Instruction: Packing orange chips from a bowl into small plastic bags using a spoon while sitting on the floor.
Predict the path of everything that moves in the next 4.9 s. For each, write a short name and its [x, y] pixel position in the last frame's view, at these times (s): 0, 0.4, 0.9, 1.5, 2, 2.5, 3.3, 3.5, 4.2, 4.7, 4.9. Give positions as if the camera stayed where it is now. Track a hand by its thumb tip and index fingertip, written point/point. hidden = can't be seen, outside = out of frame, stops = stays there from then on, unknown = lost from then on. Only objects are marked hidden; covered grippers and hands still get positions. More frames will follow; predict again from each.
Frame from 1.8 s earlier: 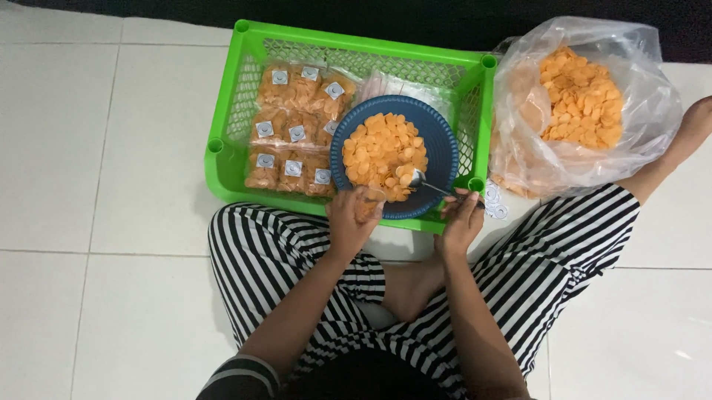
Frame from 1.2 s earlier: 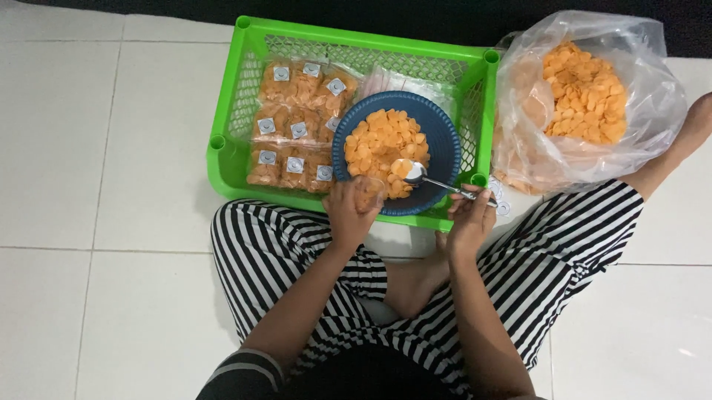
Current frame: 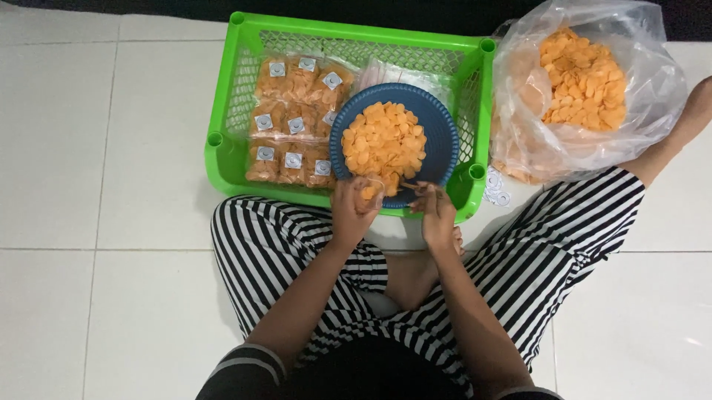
metal spoon: [411, 187] [432, 183] [438, 178] [434, 180] [416, 189] [425, 180] [437, 179] [438, 178] [437, 180] [410, 191] [407, 190]
right hand: [435, 187]/[421, 189] [460, 187]/[444, 181] [469, 189]/[453, 178] [473, 189]/[455, 181] [453, 197]/[435, 190] [428, 185]/[427, 186] [469, 191]/[454, 182] [470, 190]/[454, 181] [475, 191]/[459, 183] [444, 203]/[427, 194] [443, 206]/[428, 196]

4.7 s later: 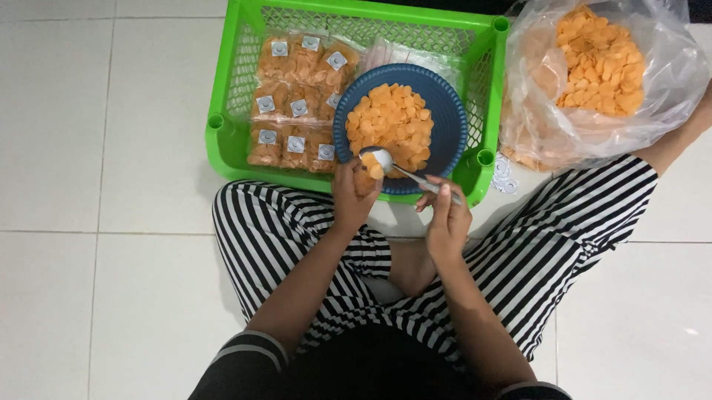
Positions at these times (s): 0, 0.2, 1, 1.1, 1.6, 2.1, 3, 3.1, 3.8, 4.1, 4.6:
metal spoon: [414, 177] [412, 176] [420, 173] [425, 173] [433, 168] [434, 170] [412, 181] [415, 176] [425, 174] [431, 170] [437, 169]
right hand: [449, 190]/[431, 180] [448, 193]/[433, 182] [440, 181]/[427, 176] [451, 181]/[438, 175] [466, 180]/[452, 171] [467, 181]/[451, 173] [450, 197]/[436, 186] [451, 194]/[439, 183] [439, 179]/[428, 173] [463, 181]/[448, 173] [470, 182]/[454, 171]

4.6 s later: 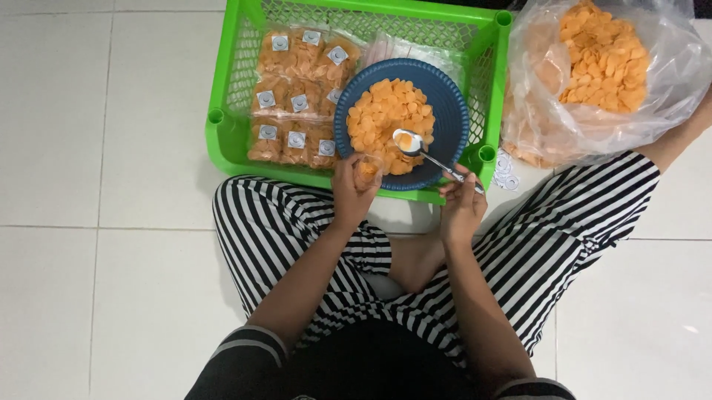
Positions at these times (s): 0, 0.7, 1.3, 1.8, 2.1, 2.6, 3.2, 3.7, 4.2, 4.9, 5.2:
metal spoon: [438, 163] [426, 165] [423, 173] [434, 167] [433, 168] [413, 175] [422, 170] [432, 166] [416, 176] [426, 164] [421, 170]
right hand: [472, 176]/[456, 166] [455, 188]/[444, 173] [446, 182]/[433, 174] [465, 181]/[452, 170] [465, 181]/[451, 171] [448, 193]/[435, 180] [440, 181]/[432, 172] [462, 181]/[449, 172] [452, 189]/[438, 178] [441, 179]/[436, 169] [446, 180]/[435, 172]

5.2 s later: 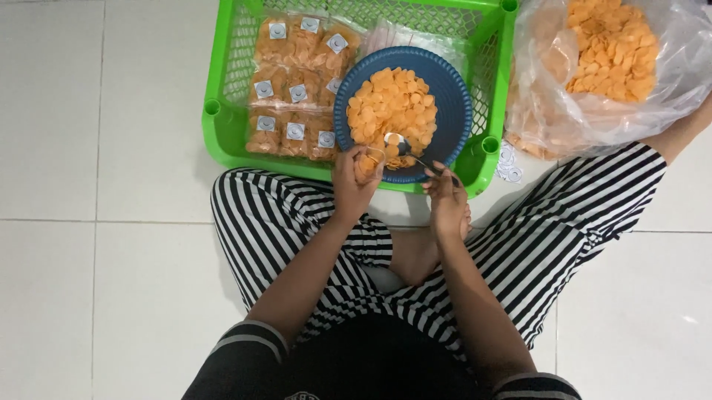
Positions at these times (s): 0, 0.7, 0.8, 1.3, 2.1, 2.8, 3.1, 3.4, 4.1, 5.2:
small clear plastic bag of chips: [368, 163] [368, 163] [367, 163] [366, 163] [381, 223] [399, 213] stops
left hand: [382, 165]/[363, 146] [381, 165]/[361, 144] [381, 163]/[361, 144] [378, 165]/[360, 145] [400, 208]/[427, 177] [401, 231]/[414, 214] [400, 223]/[409, 214] [399, 210]/[410, 206] [401, 234]/[410, 215] [401, 236]/[412, 216]
right hand: [447, 172]/[436, 164] [464, 175]/[451, 162] [462, 178]/[447, 165] [460, 181]/[449, 163] [385, 216]/[384, 200] [414, 202]/[405, 200] [400, 207]/[398, 196] [410, 199]/[400, 173] [401, 204]/[400, 192] [409, 203]/[412, 185]

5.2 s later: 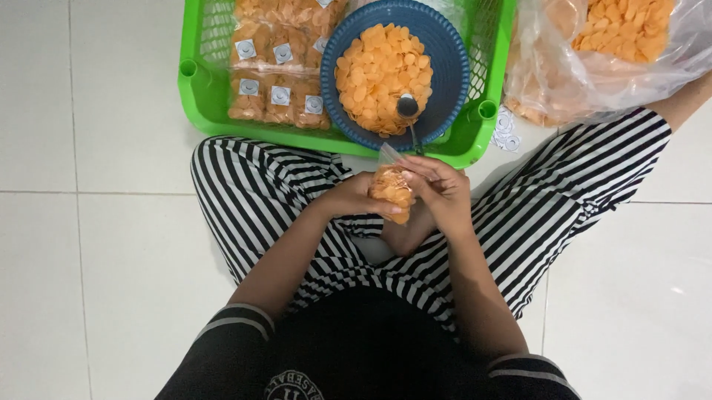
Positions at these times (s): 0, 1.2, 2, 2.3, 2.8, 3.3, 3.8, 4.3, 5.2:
small clear plastic bag of chips: [393, 188] [401, 176] [399, 174] [394, 164] [406, 158] [403, 162] [402, 164] [400, 172] [402, 170]
small white paper label: hidden hidden hidden [519, 130] [450, 136] [419, 160] [415, 164] [409, 176] [402, 173]
left hand: [395, 213]/[407, 191] [378, 153]/[417, 172] [375, 151]/[412, 168] [364, 141]/[412, 148] [416, 183]/[414, 129] [407, 178]/[402, 133] [407, 179]/[401, 132] [412, 191]/[404, 144] [404, 186]/[401, 142]
right hand: [403, 178]/[406, 158] [503, 124]/[509, 114] [496, 138]/[503, 134] [515, 130]/[521, 132] [453, 146]/[466, 158] [423, 169]/[426, 167] [402, 179]/[416, 179] [410, 176]/[419, 187] [398, 178]/[408, 171]

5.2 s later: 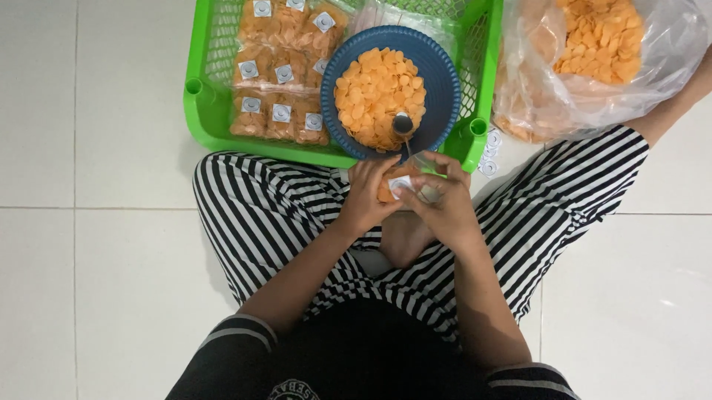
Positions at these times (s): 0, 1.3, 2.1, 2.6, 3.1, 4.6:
metal spoon: [407, 142] [407, 142] [406, 145] [433, 135] [432, 132] [408, 159]
small clear plastic bag of chips: [400, 183] [398, 184] [361, 163] stops
small white paper label: [400, 187] [388, 193] [347, 175] hidden hidden hidden
left hand: [402, 199]/[399, 157] [402, 195]/[400, 154] [374, 173]/[363, 146] [373, 164]/[360, 145] [375, 166]/[360, 149] [376, 162]/[354, 145]
right hand: [397, 191]/[407, 184] [391, 187]/[396, 188] [406, 154]/[432, 142] [449, 142]/[448, 136] [440, 138]/[434, 134] [438, 167]/[420, 160]

